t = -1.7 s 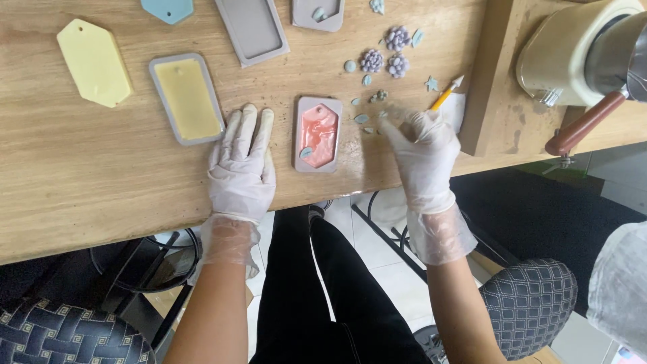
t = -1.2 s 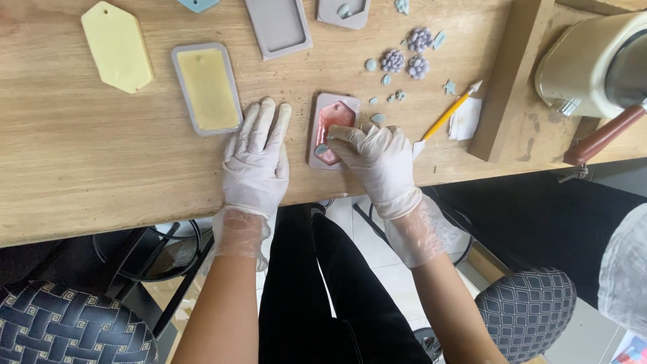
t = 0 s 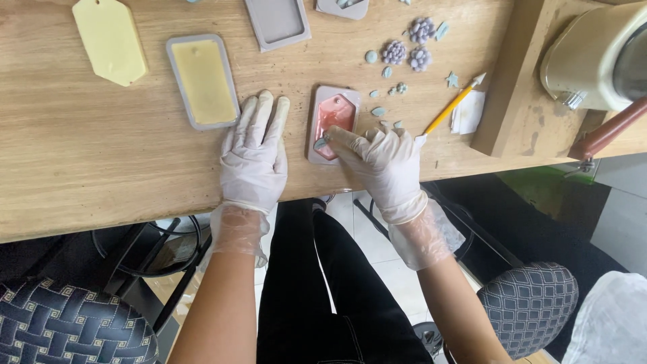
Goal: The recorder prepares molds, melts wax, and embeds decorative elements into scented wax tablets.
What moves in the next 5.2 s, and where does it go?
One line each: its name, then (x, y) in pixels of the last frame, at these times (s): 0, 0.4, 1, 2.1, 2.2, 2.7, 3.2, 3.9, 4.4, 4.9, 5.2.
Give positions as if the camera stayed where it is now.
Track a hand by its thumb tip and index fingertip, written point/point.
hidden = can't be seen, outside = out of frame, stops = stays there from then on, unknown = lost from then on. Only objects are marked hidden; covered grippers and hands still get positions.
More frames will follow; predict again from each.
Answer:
tiny blue-green wax flower: (401, 88) (401, 88) (401, 88) (401, 88) (401, 88) (401, 88) (401, 88) (401, 88) (401, 88) (343, 152) (331, 145)
right hand: (338, 146)/(335, 130) (336, 143)/(332, 137) (323, 184)/(347, 182) (323, 182)/(343, 174) (323, 182)/(341, 169) (328, 183)/(343, 176) (412, 125)/(411, 113) (402, 132)/(403, 118) (405, 98)/(415, 77) (341, 156)/(349, 142) (329, 153)/(338, 141)

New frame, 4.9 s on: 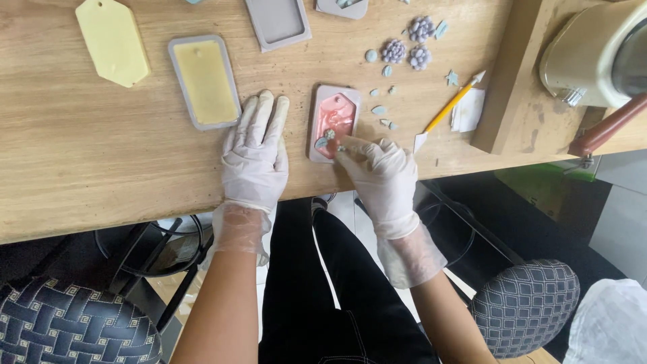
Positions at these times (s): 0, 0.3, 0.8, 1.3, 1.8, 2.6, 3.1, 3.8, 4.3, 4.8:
tiny blue-green wax flower: (341, 149) (329, 142) stops
right hand: (339, 153)/(346, 139) (327, 150)/(336, 138) (326, 151)/(336, 133) (332, 153)/(333, 142) (333, 153)/(340, 142) (313, 187)/(336, 188) (313, 183)/(337, 186) (314, 184)/(328, 177) (310, 182)/(332, 172) (325, 181)/(342, 160)

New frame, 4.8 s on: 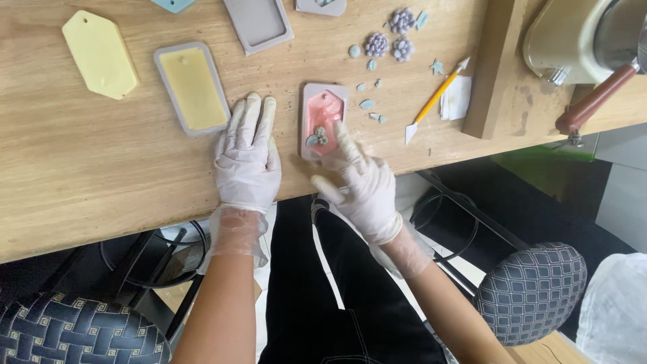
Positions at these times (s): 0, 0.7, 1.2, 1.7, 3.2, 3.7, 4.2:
blue wax star: (437, 67) (429, 63) (343, 134) (326, 133) (319, 124) stops
right hand: (315, 179)/(330, 158) (431, 71)/(440, 63) (354, 140)/(369, 140) (331, 138)/(341, 133) (329, 143)/(334, 140) (313, 181)/(327, 162) (315, 177)/(327, 160)

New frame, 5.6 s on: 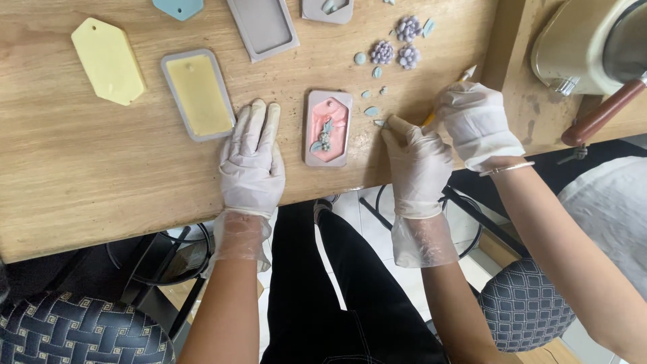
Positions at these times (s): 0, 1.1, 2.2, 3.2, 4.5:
small blue wax leaf: (385, 124) (332, 142) (333, 145) hidden (334, 142)
right hand: (385, 133)/(393, 121) (334, 146)/(338, 134) (338, 145)/(337, 140) (322, 183)/(345, 190) (358, 68)/(364, 45)

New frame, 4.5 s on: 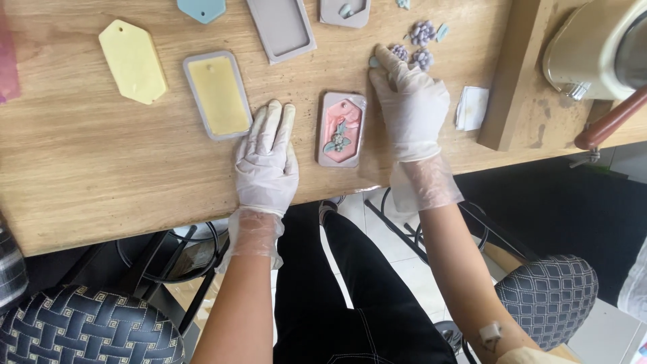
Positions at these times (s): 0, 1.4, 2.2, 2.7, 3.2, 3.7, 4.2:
round blue wax disc: (374, 62) (353, 115) stops
right hand: (372, 70)/(378, 47) (349, 145)/(363, 121) (340, 156)/(367, 166) (350, 140)/(357, 121) (390, 119)/(389, 98) (383, 126)/(390, 111) (382, 124)/(386, 111)

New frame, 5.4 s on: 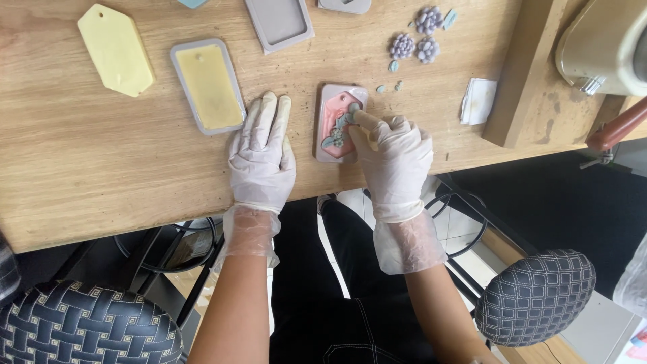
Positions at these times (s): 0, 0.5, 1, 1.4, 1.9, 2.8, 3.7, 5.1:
right hand: (353, 128)/(358, 115) (354, 127)/(358, 119) (355, 128)/(362, 120) (352, 124)/(353, 113) (360, 124)/(351, 113) (357, 137)/(358, 94) (353, 135)/(360, 96) (335, 162)/(353, 164)

